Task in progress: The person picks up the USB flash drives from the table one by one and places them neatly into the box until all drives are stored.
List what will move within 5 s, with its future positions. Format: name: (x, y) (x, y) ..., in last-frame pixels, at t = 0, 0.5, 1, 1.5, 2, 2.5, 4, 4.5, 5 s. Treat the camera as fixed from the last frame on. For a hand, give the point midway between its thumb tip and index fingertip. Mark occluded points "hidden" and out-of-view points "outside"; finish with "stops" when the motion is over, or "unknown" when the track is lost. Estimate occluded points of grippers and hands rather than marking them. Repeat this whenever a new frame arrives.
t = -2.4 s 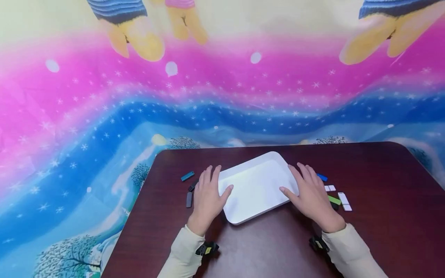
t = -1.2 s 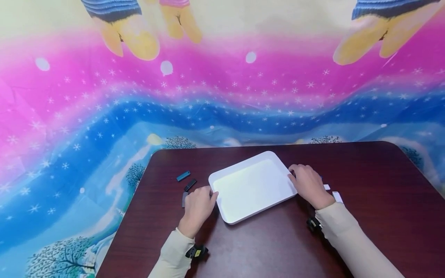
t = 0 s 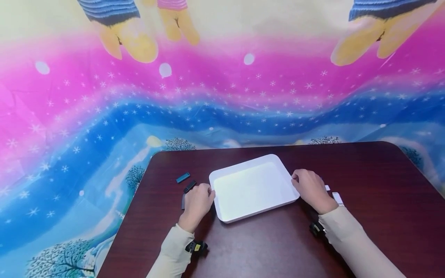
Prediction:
left hand: (214, 195) (214, 193) (215, 188) (216, 185) (216, 184) (217, 184) (228, 184) (236, 185) (246, 188)
right hand: (296, 181) (298, 186) (299, 190) (299, 194) (300, 195) (299, 194) (302, 187) (309, 186) (319, 188)

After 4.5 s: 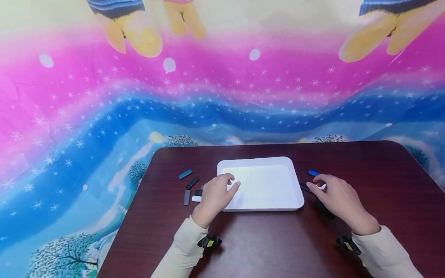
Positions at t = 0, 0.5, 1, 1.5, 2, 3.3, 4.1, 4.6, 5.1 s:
left hand: (239, 182) (249, 185) (258, 189) (266, 190) (271, 188) (278, 189) (281, 190) (285, 190) (281, 190)
right hand: (313, 184) (322, 187) (335, 188) (337, 183) (333, 175) (325, 180) (329, 177) (332, 176) (334, 173)

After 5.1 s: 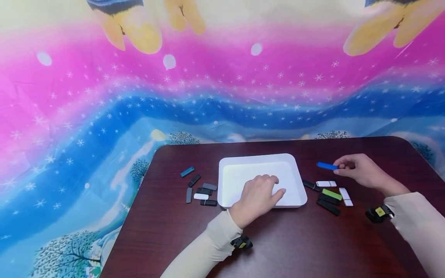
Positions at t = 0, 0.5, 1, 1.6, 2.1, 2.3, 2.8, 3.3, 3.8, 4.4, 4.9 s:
bright blue USB drive: (327, 166) (321, 161) (313, 162) (301, 166) (292, 171) (288, 172) (277, 176) (272, 182) (268, 184) (269, 190) (268, 189)
left hand: (284, 187) (278, 184) (270, 183) (259, 179) (256, 180) (254, 180) (249, 182) (247, 184) (246, 184) (247, 186) (248, 187)
right hand: (338, 170) (332, 165) (325, 164) (312, 168) (303, 173) (299, 175) (288, 179) (282, 184) (277, 185) (278, 190) (277, 191)

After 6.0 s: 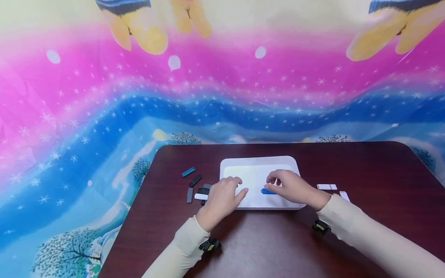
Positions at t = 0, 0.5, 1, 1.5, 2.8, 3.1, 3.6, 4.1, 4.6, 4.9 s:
left hand: (247, 188) (242, 187) (236, 187) (228, 185) (194, 178) (188, 176) stops
right hand: (268, 186) (266, 188) (264, 191) (259, 193) (245, 191) (243, 191) (234, 189) (232, 188) stops

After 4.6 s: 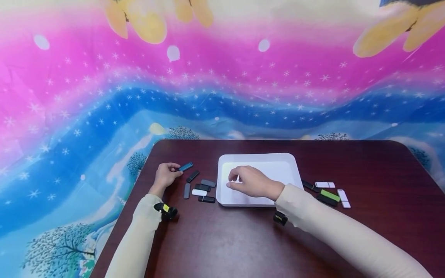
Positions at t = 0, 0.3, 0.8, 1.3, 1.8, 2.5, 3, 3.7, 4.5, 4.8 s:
teal USB drive: (186, 167) (186, 167) (185, 167) (184, 167) (182, 164) (185, 158) (190, 156) (199, 153) (212, 152) (217, 154)
left hand: (183, 170) (183, 170) (183, 171) (182, 170) (180, 168) (183, 162) (188, 160) (196, 157) (208, 157) (214, 158)
right hand: (230, 185) (229, 185) (229, 186) (229, 186) (230, 186) (237, 182) (240, 181) (251, 180) (260, 177) (263, 176)

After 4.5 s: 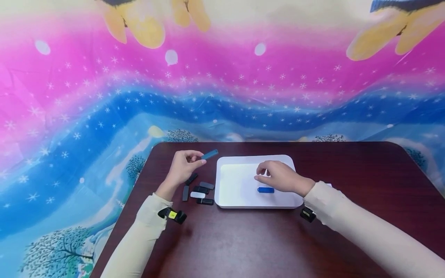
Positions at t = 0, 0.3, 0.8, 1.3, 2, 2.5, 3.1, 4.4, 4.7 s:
teal USB drive: (210, 154) (215, 156) (225, 159) (236, 162) (246, 182) (246, 188) (249, 190) stops
left hand: (206, 159) (212, 160) (222, 163) (232, 165) (243, 184) (244, 188) (246, 192) (245, 183) (244, 180)
right hand: (258, 178) (261, 178) (264, 177) (269, 178) (267, 179) (268, 180) (268, 183) stops

